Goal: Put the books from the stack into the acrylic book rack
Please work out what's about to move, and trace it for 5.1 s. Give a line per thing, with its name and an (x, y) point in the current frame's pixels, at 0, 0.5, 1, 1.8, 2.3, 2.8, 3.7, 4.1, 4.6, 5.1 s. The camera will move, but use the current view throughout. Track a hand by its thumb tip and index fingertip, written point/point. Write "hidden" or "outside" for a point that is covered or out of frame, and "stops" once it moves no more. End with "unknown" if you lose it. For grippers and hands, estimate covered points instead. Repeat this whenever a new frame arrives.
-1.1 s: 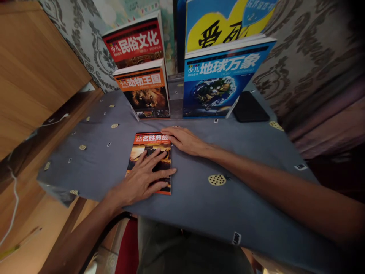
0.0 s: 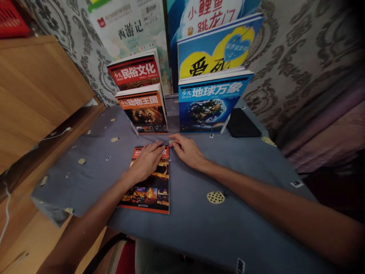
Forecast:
red-orange book with Great Wall cover (名胜典故): (148, 175) (148, 175) (148, 175) (148, 175) (148, 175) (148, 175) (146, 176) (146, 171) (142, 151) (144, 155)
left hand: (162, 154)/(166, 148) (162, 152)/(168, 146) (156, 153)/(160, 145) (139, 192)/(141, 174) (157, 232)/(168, 213) (154, 227)/(163, 215) (132, 155)/(133, 154) (127, 149)/(134, 149) (105, 137)/(128, 135) (113, 145)/(133, 143)
right hand: (174, 144)/(166, 138) (174, 145)/(166, 139) (166, 154)/(161, 152) (164, 157)/(162, 158) (163, 160)/(161, 160) (168, 216)/(159, 209) (165, 184)/(156, 175) (169, 176)/(159, 167) (167, 162)/(161, 154) (171, 169)/(159, 157)

